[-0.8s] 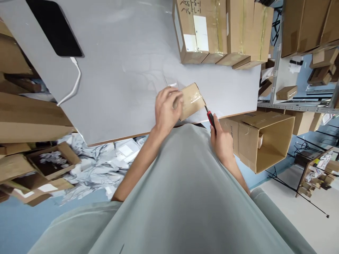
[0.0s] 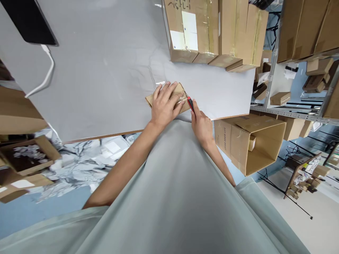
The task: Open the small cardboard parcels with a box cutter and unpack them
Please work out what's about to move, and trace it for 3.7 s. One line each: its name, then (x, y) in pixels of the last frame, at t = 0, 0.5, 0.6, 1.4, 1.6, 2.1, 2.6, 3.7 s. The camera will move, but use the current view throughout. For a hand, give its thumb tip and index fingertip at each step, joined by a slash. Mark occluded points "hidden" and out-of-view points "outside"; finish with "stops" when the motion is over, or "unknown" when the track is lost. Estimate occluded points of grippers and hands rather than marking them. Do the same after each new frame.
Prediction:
small taped cardboard parcel: (168, 100) (167, 102) (168, 102) (171, 105) (171, 105) (172, 105) (174, 104) (178, 104)
red and black box cutter: (192, 106) (189, 104) (190, 106) (196, 121) (193, 114) (197, 118) (193, 108) (213, 114)
left hand: (187, 103)/(185, 95) (186, 101)/(185, 95) (186, 101)/(186, 96) (186, 104)/(188, 101) (186, 104)/(188, 99) (187, 106)/(187, 99) (188, 103)/(185, 99) (197, 110)/(192, 93)
right hand: (194, 113)/(193, 100) (189, 117)/(191, 97) (189, 119)/(191, 98) (198, 131)/(199, 117) (195, 125)/(197, 109) (201, 131)/(199, 116) (196, 119)/(194, 103) (213, 120)/(214, 109)

